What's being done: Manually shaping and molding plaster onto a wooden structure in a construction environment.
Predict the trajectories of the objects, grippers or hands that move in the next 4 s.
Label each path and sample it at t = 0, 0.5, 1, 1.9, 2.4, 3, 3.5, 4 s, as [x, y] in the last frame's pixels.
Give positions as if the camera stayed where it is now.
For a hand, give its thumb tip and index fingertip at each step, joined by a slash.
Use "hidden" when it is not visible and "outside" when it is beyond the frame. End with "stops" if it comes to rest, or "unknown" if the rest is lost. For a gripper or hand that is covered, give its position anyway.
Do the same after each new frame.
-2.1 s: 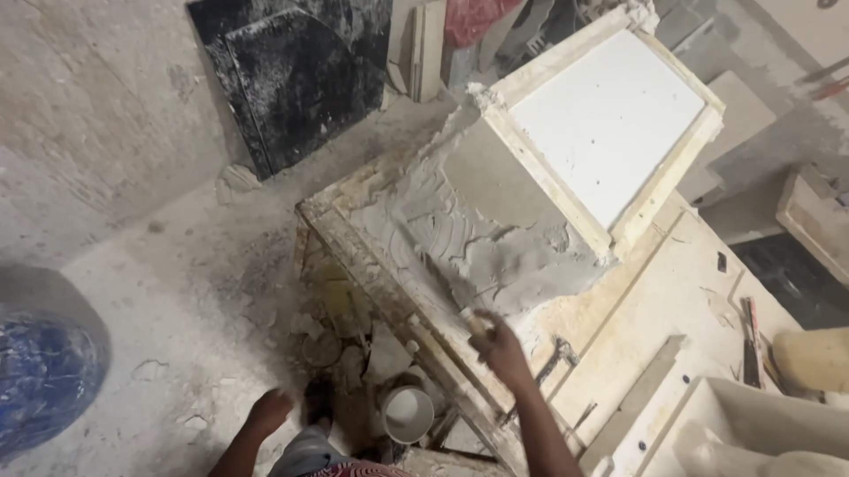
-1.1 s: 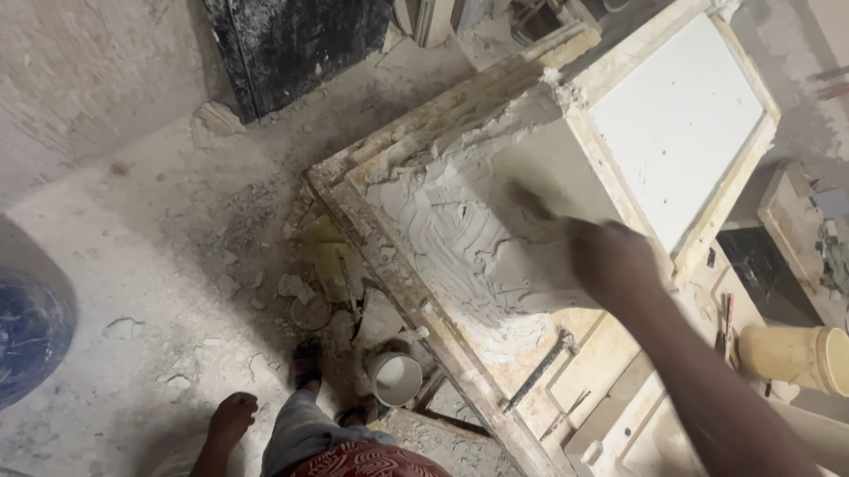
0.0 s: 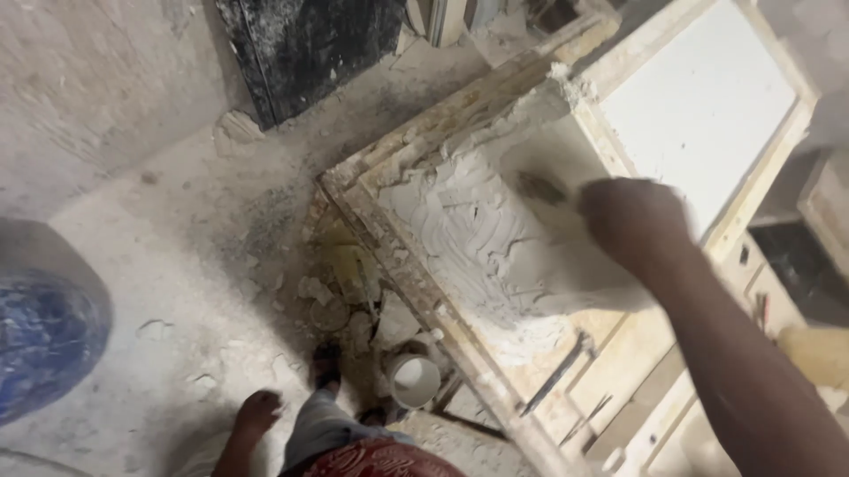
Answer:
wooden-handled chisel: [568, 199] [576, 199] [556, 208] [536, 200] [561, 188] [532, 197] [557, 214] [547, 207]
right hand: [589, 209]/[591, 220] [587, 202]/[584, 208] [570, 219]/[566, 227] [548, 197]/[555, 203] [566, 198]/[569, 205] [543, 204]/[545, 211] [561, 220]/[562, 231] [563, 211]/[568, 221]

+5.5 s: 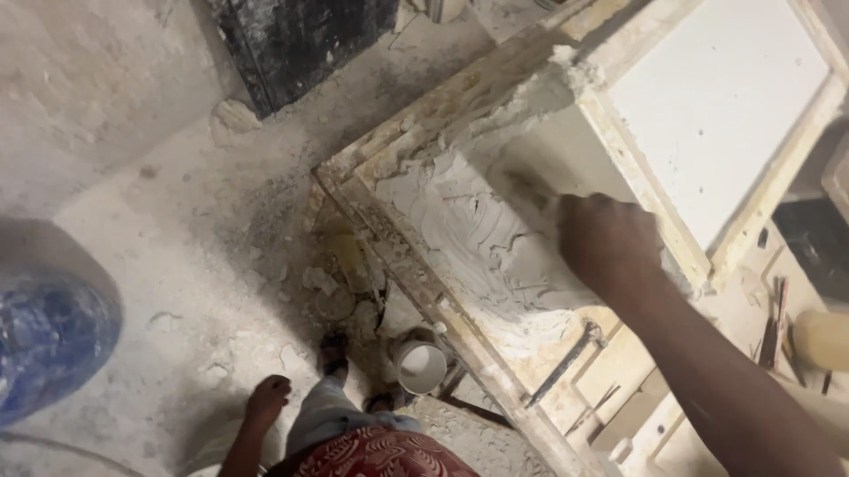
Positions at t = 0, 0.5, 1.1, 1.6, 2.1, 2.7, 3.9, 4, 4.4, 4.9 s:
wooden-handled chisel: [549, 201] [553, 184] [551, 193] [529, 142] [515, 143] [504, 130] [550, 160] [552, 159] [551, 151] [554, 150]
metal claw hammer: [565, 362] [565, 362] [565, 362] [560, 350] [593, 366] [515, 392] [592, 239] [624, 245] [639, 243] [600, 222]
left hand: [291, 377]/[292, 376] [278, 380]/[281, 380] [546, 214]/[551, 200] [536, 162]/[543, 149] [523, 165]/[529, 154] [513, 154]/[509, 142] [557, 163]/[542, 163] [555, 167]/[541, 161] [559, 165]/[533, 159] [556, 162]/[541, 158]
right hand: [565, 210]/[562, 220] [558, 187]/[566, 204] [539, 213]/[549, 199] [512, 375]/[522, 386] [551, 398]/[549, 408] [501, 397]/[496, 412] [592, 261]/[569, 270] [608, 269]/[582, 273] [615, 267]/[588, 269] [594, 249]/[582, 249]

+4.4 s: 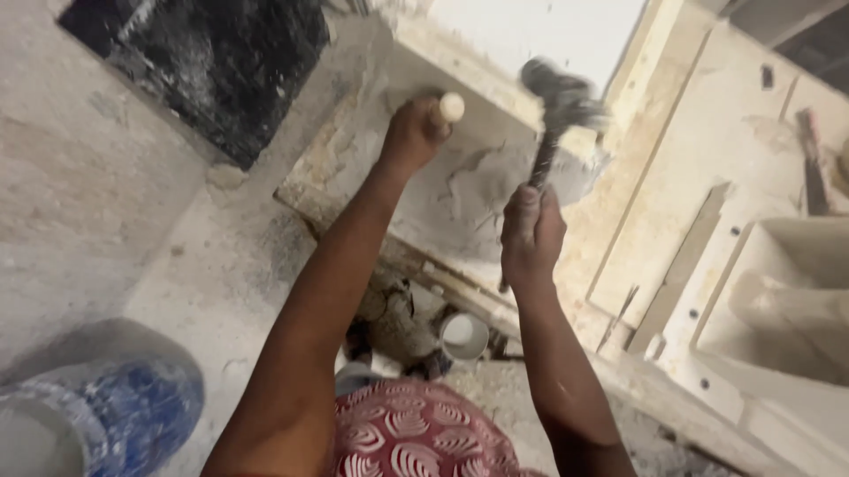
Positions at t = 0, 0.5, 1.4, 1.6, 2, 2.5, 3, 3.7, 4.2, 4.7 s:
wooden-handled chisel: [447, 110] [447, 108] [447, 111] [449, 116] [350, 181] [375, 130] [425, 124] [430, 122] [419, 134] [430, 136]
metal claw hammer: [543, 159] [502, 155] [491, 156] [504, 169] [513, 310] [473, 343] [481, 319] [469, 178] [462, 180] [528, 180]
left hand: [457, 120]/[438, 124] [452, 118]/[442, 120] [450, 125]/[442, 126] [449, 127]/[442, 128] [362, 198]/[359, 189] [383, 152]/[382, 125] [433, 140]/[433, 131] [439, 144]/[446, 132] stops
right hand: [520, 193]/[505, 205] [498, 184]/[497, 188] [488, 185]/[485, 193] [483, 196]/[480, 208] [501, 323]/[491, 344] [462, 349]/[455, 362] [475, 328]/[472, 339] [471, 211]/[474, 212] [463, 198]/[468, 220] [510, 211]/[511, 232]

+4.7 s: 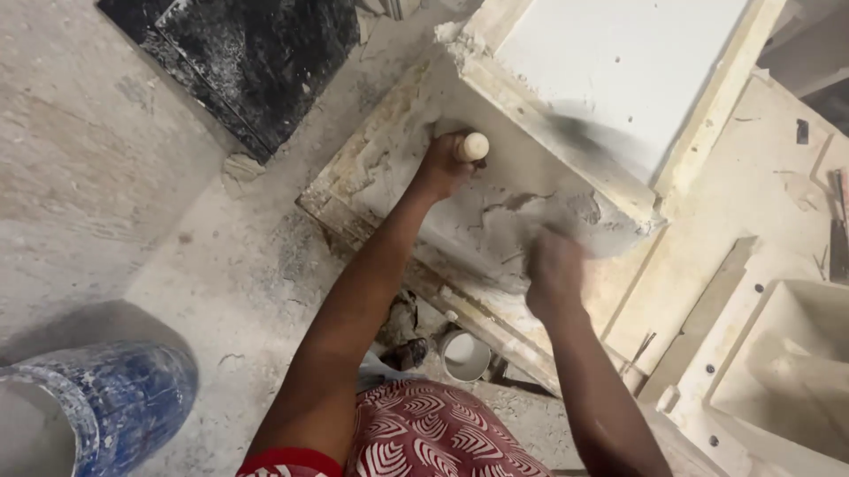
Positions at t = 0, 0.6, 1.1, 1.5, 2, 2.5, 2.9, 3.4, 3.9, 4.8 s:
wooden-handled chisel: [470, 148] [460, 150] [460, 147] [460, 145] [454, 152] [452, 161] [453, 169] [449, 164] [448, 169] [447, 174]
metal claw hammer: [565, 205] [511, 193] [501, 185] [731, 279] [738, 280] [729, 353] [757, 323] [677, 186] [573, 199] [478, 218]
left hand: [475, 163]/[483, 152] [470, 168]/[478, 155] [472, 160]/[474, 148] [463, 148]/[467, 136] [461, 164]/[465, 140] [457, 179]/[463, 157] [455, 181]/[462, 166] [455, 180]/[458, 166] stops
right hand: [554, 238]/[551, 259] [512, 223]/[512, 220] [518, 226]/[512, 228] [649, 257]/[637, 266] [655, 259]/[618, 250] [677, 309]/[632, 293] [647, 254]/[658, 260] [614, 257]/[610, 246] [559, 251]/[554, 260] [501, 243]/[513, 260]

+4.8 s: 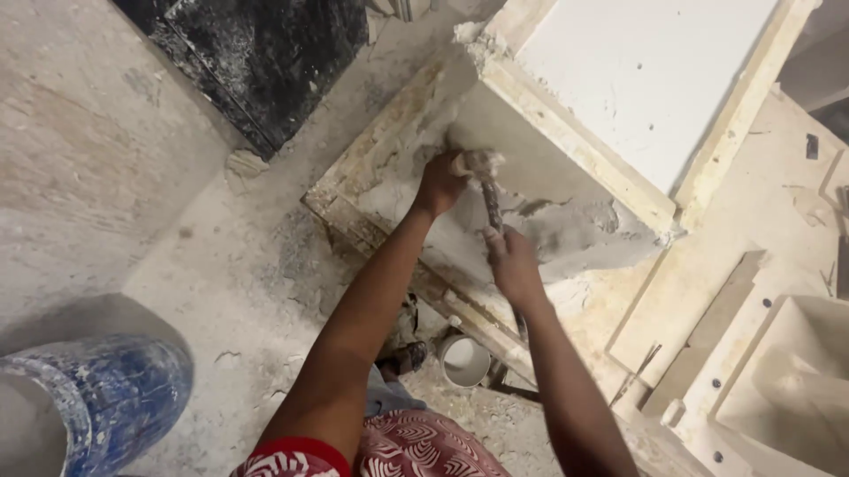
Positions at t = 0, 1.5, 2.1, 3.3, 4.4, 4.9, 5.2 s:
wooden-handled chisel: [460, 164] [455, 162] [459, 158] [416, 173] [433, 170] [434, 168] [445, 163]
metal claw hammer: [492, 212] [592, 161] [577, 139] [582, 148] [504, 263] [442, 209] [683, 397]
left hand: [469, 170]/[468, 152] [464, 180]/[465, 166] [461, 163]/[466, 156] [425, 191]/[431, 176] [438, 181]/[443, 175] [445, 175]/[455, 164] [449, 172]/[452, 159]
right hand: [515, 239]/[525, 257] [575, 182]/[634, 156] [575, 164]/[639, 131] [577, 174]/[643, 145] [506, 287]/[495, 294] [441, 235]/[455, 236] [633, 360]/[632, 355]

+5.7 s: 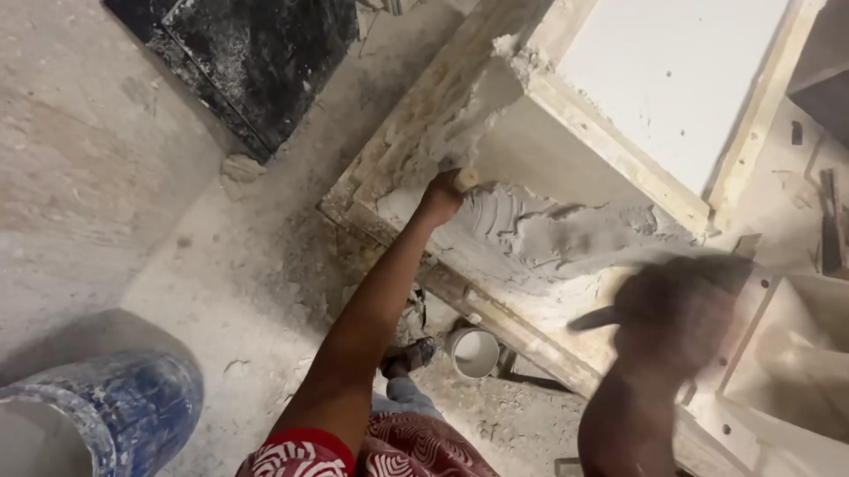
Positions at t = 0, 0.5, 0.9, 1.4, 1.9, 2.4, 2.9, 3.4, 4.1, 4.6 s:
wooden-handled chisel: [464, 180] [460, 178] [460, 205] [382, 216] [423, 175] [461, 198] [443, 184] [455, 190] [446, 181] [445, 191]
metal claw hammer: [696, 299] [612, 204] [513, 234] [536, 303] [520, 337] [510, 341] [558, 303] [580, 288] [722, 341] [645, 269]
left hand: [462, 190]/[470, 176] [462, 192]/[467, 179] [466, 190]/[470, 180] [393, 226]/[395, 211] [425, 190]/[430, 176] [469, 195]/[465, 183] [461, 195]/[461, 185] [468, 197]/[471, 187] [458, 190]/[458, 171] [459, 196]/[457, 184]
right hand: [630, 267]/[635, 260] [588, 247]/[571, 254] [508, 236]/[513, 249] [529, 320]/[522, 330] [514, 357]/[510, 362] [508, 360]/[511, 364] [543, 319]/[541, 329] [574, 318]/[555, 329] [555, 258]/[541, 268] [568, 262]/[551, 271]

